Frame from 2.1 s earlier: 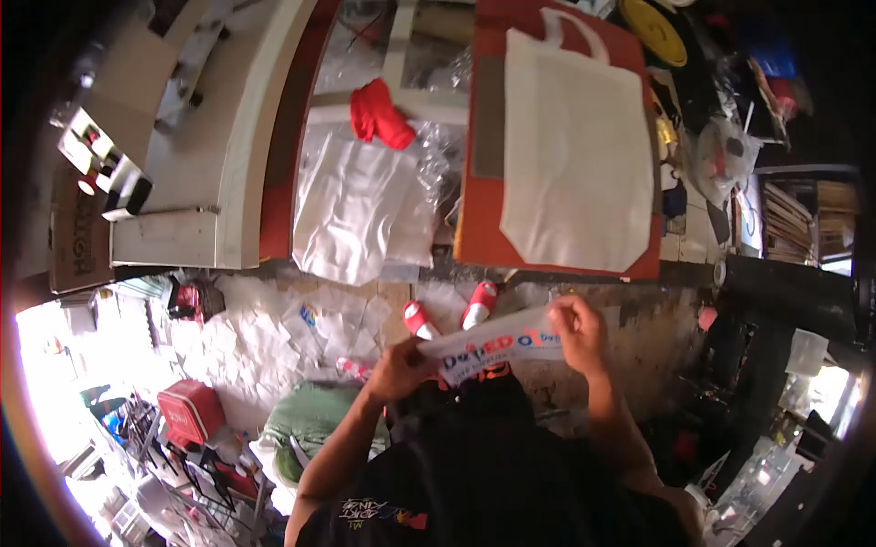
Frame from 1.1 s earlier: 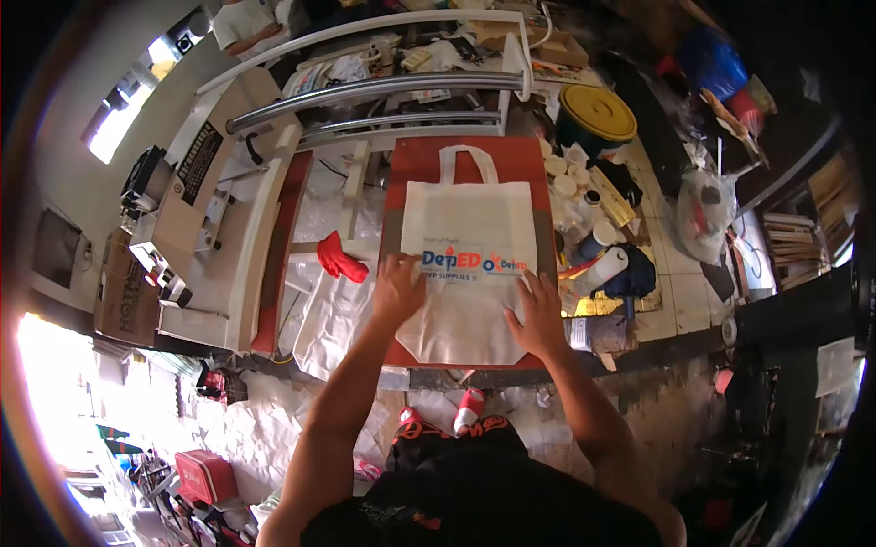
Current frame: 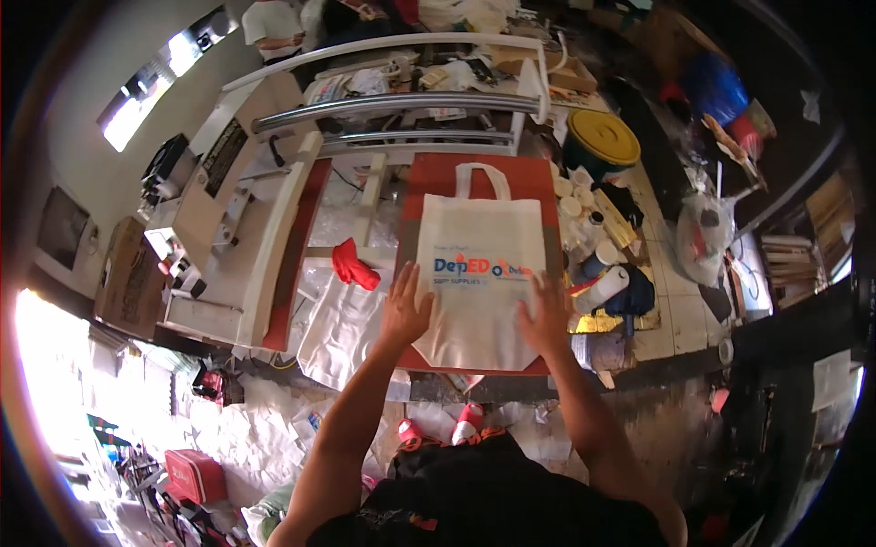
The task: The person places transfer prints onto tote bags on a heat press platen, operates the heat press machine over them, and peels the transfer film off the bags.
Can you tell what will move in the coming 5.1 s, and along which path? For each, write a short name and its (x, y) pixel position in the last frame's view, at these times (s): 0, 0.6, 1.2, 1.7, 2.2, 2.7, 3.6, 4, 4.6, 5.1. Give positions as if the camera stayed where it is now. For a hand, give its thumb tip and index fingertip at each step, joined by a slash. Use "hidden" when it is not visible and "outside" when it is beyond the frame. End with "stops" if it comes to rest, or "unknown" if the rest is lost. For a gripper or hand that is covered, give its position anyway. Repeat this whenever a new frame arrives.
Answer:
white sliding heat press head: (226, 219) (223, 237) (272, 249) (379, 243) (439, 215) (479, 209) (470, 223) stops
DepEd logo transfer film: hidden hidden (223, 272) (223, 272) (223, 272) (223, 272) (247, 262) (229, 263) (324, 402) hidden
white tote bag: (342, 331) (342, 331) (342, 331) (342, 331) (342, 331) (342, 331) (342, 331) (342, 331) (342, 331) (361, 338)
left hand: (428, 292)/(419, 264) (203, 283)/(195, 279) (289, 384)/(289, 381) (289, 479)/(290, 480) (282, 453)/(284, 450) (195, 354)/(200, 355) (198, 323)/(198, 315) (196, 323)/(196, 314) (197, 316)/(201, 309) (201, 317)/(204, 311)
right hand: (523, 301)/(536, 274) (609, 405)/(614, 405) (374, 345)/(366, 325) (321, 309)/(332, 298) (400, 308)/(409, 306) (453, 302)/(463, 290) (289, 245)/(292, 238) (267, 249)/(268, 246) (355, 419)/(358, 416) (366, 358)/(374, 364)

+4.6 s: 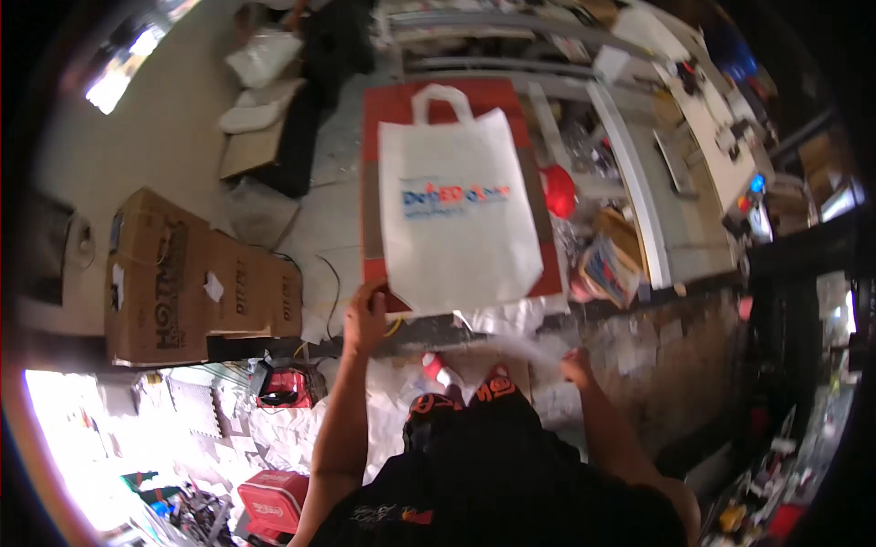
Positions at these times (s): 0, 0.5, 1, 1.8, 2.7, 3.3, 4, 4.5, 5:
white tote bag: (504, 315) (536, 273) (535, 279) (589, 370) (634, 321) (483, 275) (452, 216) stops
left hand: (378, 291)/(381, 277) (384, 290)/(380, 279) (379, 289)/(375, 283) (551, 346)/(556, 351) (613, 365)/(602, 348) (343, 221)/(311, 185) (388, 218)/(387, 204) (390, 213)/(386, 194) (440, 203)/(432, 176)
right hand: (565, 355)/(564, 351) (545, 292)/(550, 297) (555, 276)/(556, 279) (628, 358)/(627, 353) (700, 346)/(684, 346) (614, 191)/(618, 167) (517, 197)/(512, 185) (522, 198)/(522, 182) (454, 193)/(450, 179)

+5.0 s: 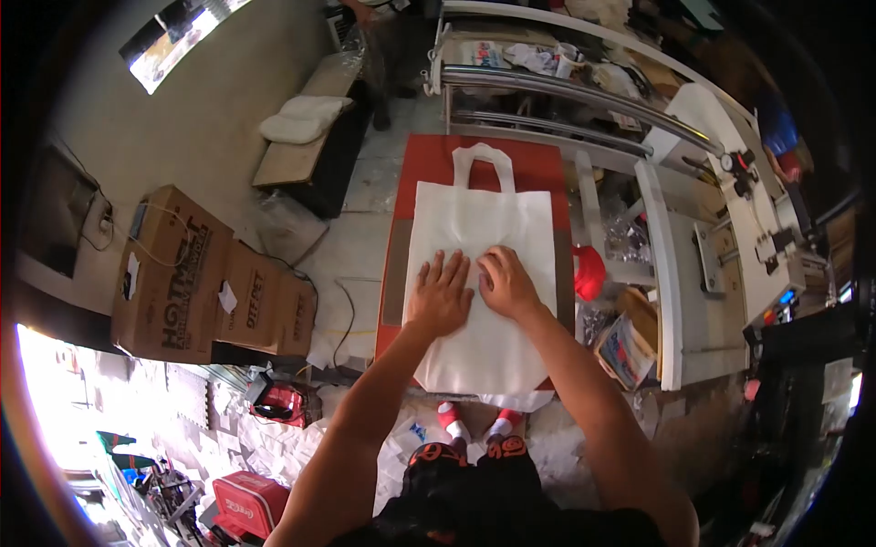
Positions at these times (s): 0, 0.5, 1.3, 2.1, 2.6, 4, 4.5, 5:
DepEd logo transfer film: hidden hidden hidden (626, 352) (626, 352) (618, 348) (582, 461) (511, 371)
left hand: (468, 282)/(464, 252) (468, 287)/(464, 254) (468, 287)/(465, 254) (408, 279)/(402, 251) (404, 505)/(402, 499) (502, 487)/(500, 485) (550, 453)/(542, 436) (454, 351)/(453, 339)
right hand: (483, 274)/(483, 259) (452, 173)/(473, 139) (490, 180)/(506, 169) (501, 308)/(518, 270) (621, 409)/(621, 408) (626, 354)/(632, 352) (584, 454)/(578, 451) (557, 351)/(554, 329)

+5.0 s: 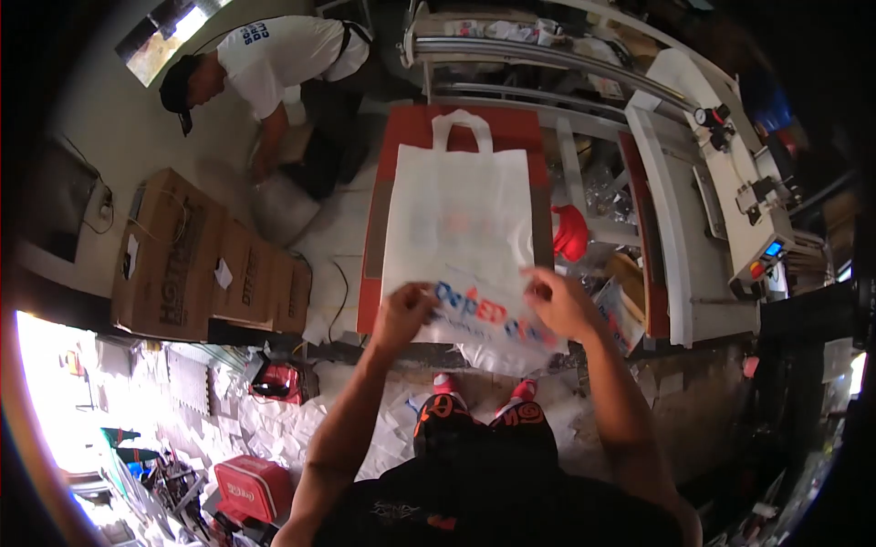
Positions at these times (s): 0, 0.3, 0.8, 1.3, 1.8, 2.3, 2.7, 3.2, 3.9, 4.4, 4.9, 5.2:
DepEd logo transfer film: hidden hidden hidden hidden hidden hidden hidden (698, 256) (698, 256) (698, 256) (698, 256) (680, 246)
white sliding heat press head: (719, 212) (719, 212) (719, 212) (719, 212) (719, 212) (713, 204) (709, 196) (606, 181) (452, 187) (445, 192) stops
DepEd logo transfer film: (486, 312) (460, 225) (459, 223) (461, 222) (461, 224) (458, 227) (458, 227) (458, 227) hidden hidden hidden hidden
left hand: (431, 296)/(431, 286) (405, 222)/(400, 214) (409, 231)/(397, 213) (412, 254)/(411, 232) (408, 251)/(407, 229) (322, 355)/(320, 354) (350, 421)/(348, 421) (379, 413)/(377, 411) (511, 529)/(513, 529) (501, 526)/(502, 525) (551, 484)/(552, 484) (569, 479)/(566, 480)
right hand: (532, 293)/(528, 272) (517, 242)/(525, 218) (499, 262)/(508, 232) (500, 262)/(510, 231) (510, 251)/(518, 218) (735, 291)/(748, 287) (722, 281)/(734, 277) (650, 302)/(665, 286) (506, 317)/(503, 266) (664, 361)/(667, 348) (728, 268)/(728, 265) (718, 237)/(718, 229)

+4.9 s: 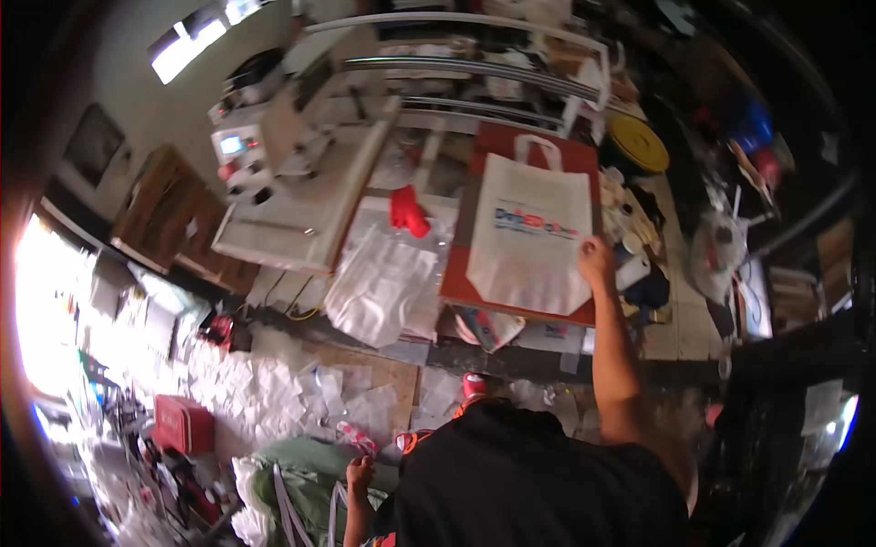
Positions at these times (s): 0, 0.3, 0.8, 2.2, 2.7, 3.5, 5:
DepEd logo transfer film: (534, 222) (535, 225) (530, 229) (276, 426) (313, 333) hidden hidden
white tote bag: (381, 284) (381, 284) (381, 284) (381, 284) (367, 298) (311, 400) (571, 453)
left hand: (367, 452)/(371, 455) (376, 447)/(377, 451) (377, 462)/(380, 464) (297, 444)/(310, 452) (337, 454)/(343, 462) (327, 453)/(342, 452) (515, 433)/(519, 435)
right hand: (585, 241)/(587, 239) (581, 212)/(583, 204) (575, 213)/(576, 210) (414, 345)/(424, 346) (418, 308)/(420, 312) (351, 362)/(354, 366) (578, 391)/(580, 391)

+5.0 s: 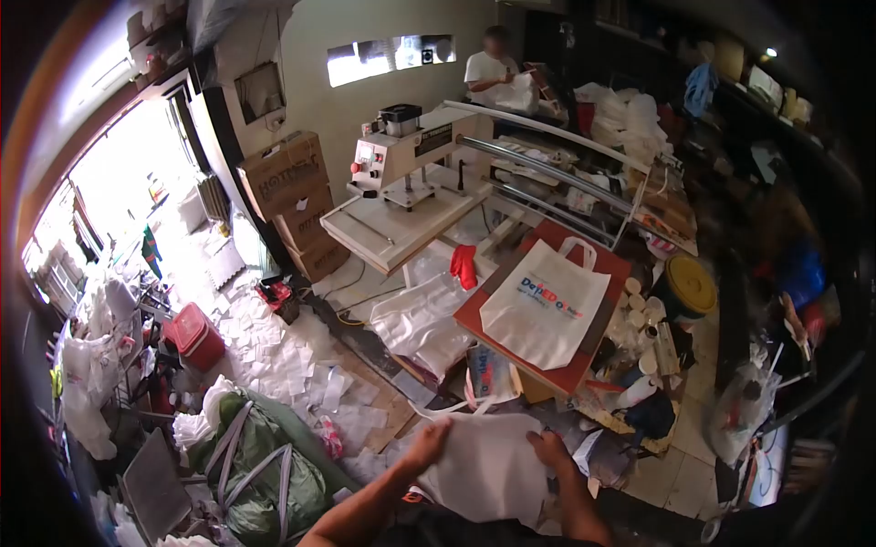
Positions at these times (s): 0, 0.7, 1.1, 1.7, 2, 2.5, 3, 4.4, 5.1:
white tote bag: (486, 465) (495, 452) (461, 434) (462, 450) (479, 452) (504, 467) (513, 459) (566, 260) (548, 293)
left hand: (448, 417)/(453, 432) (495, 436)/(489, 434) (448, 429)/(447, 432) (376, 397)/(393, 408) (411, 410)/(422, 422) (434, 414)/(447, 431) (454, 417)/(457, 426) (529, 237)/(537, 228) (516, 277)/(523, 269)
right hand: (525, 434)/(529, 441) (533, 421)/(531, 417) (493, 449)/(487, 436) (548, 406)/(527, 409) (553, 398)/(541, 397) (573, 424)/(568, 418) (574, 405)/(575, 402) (605, 277)/(603, 274) (583, 318)/(586, 307)

